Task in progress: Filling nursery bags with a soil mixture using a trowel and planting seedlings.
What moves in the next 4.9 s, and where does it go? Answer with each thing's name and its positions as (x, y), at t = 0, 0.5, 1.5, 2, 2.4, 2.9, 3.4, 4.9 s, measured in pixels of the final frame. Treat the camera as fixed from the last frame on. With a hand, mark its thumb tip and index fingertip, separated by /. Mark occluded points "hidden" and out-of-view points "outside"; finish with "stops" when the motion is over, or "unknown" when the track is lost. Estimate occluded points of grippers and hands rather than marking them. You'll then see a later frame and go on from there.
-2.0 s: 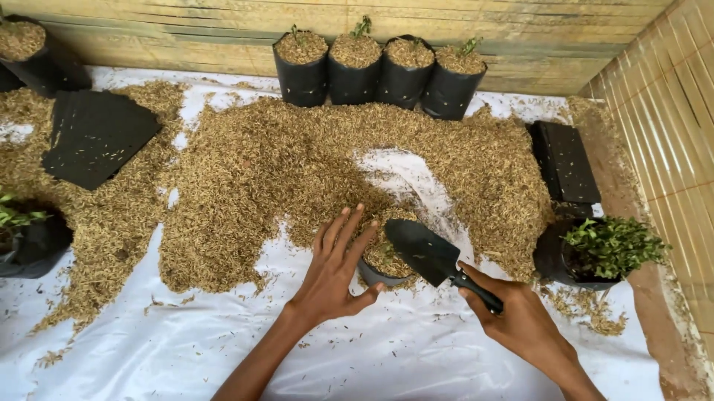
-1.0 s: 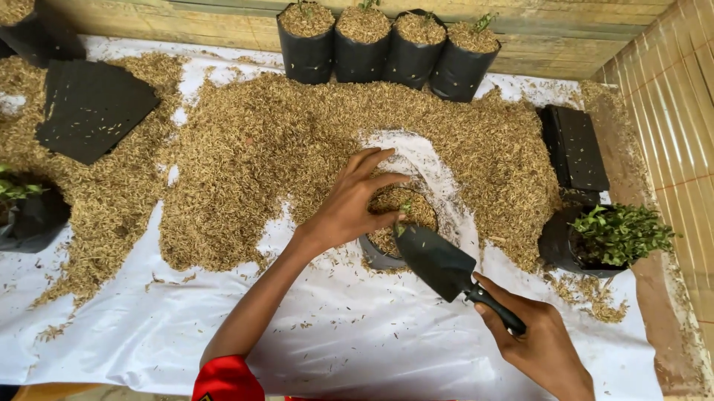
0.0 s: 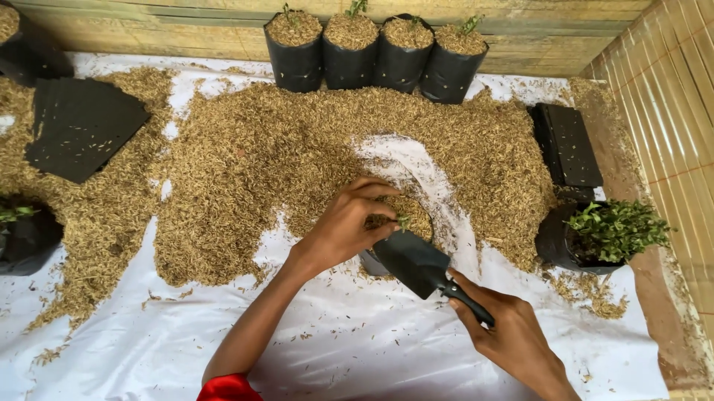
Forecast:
black garden trowel: (424, 271) (434, 276) (421, 209) (447, 184) (431, 197) (426, 197) (433, 197) (439, 190)
left hand: (393, 232)/(392, 226) (386, 229)/(391, 224) (369, 221)/(360, 194) (373, 226)/(356, 196) (382, 217)/(359, 175) (388, 263)/(367, 176) (390, 291)/(375, 196) (390, 272)/(355, 192)
right hand: (458, 309)/(452, 271) (468, 318)/(462, 279) (459, 239)/(449, 213) (463, 219)/(463, 198) (448, 227)/(452, 209) (445, 229)/(448, 211) (450, 227)/(451, 214) (452, 222)/(452, 211)

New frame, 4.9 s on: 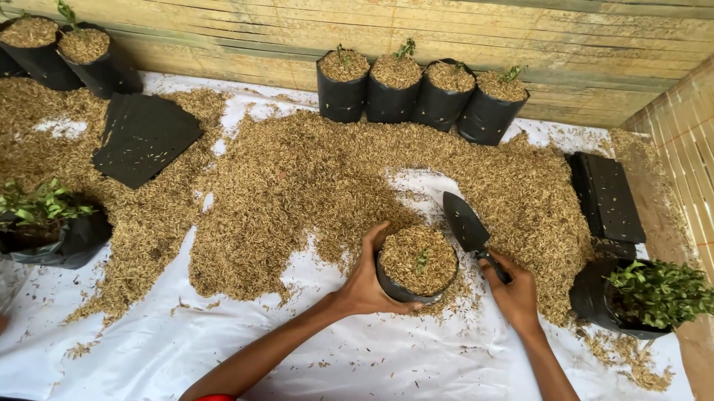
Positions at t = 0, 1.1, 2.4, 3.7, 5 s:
black garden trowel: (471, 231) (472, 231) (470, 234) (466, 233) (462, 315)
filled black nursery bag with seedling: (416, 265) (413, 273) stops
left hand: (418, 310)/(390, 224) (440, 218)/(425, 213) (459, 231)/(442, 222) (429, 221)/(436, 206) (432, 220)/(419, 222)
right hand: (482, 265)/(483, 254) (484, 265)/(484, 254) (481, 266)/(485, 253) (479, 268)/(482, 255) (509, 357)/(492, 318)

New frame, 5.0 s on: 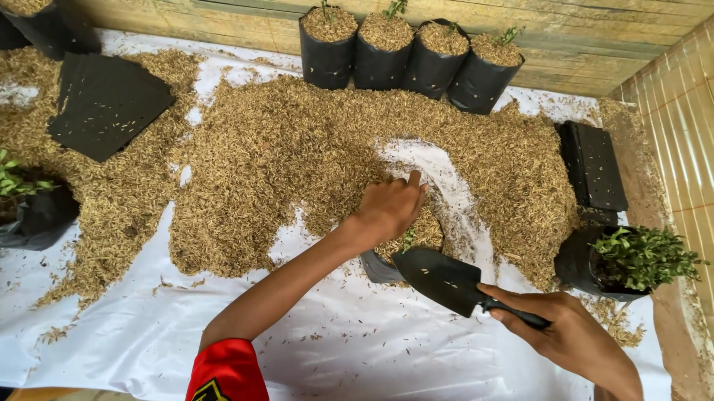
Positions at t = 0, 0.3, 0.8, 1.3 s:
black garden trowel: (453, 284) (450, 293) (488, 294) (477, 260)
left hand: (424, 189)/(409, 191) (425, 189)/(411, 191) (416, 186)/(414, 188) (373, 179)/(377, 195)
right hand: (498, 324)/(482, 287) (496, 331)/(478, 298) (526, 336)/(519, 301) (500, 302)/(497, 272)

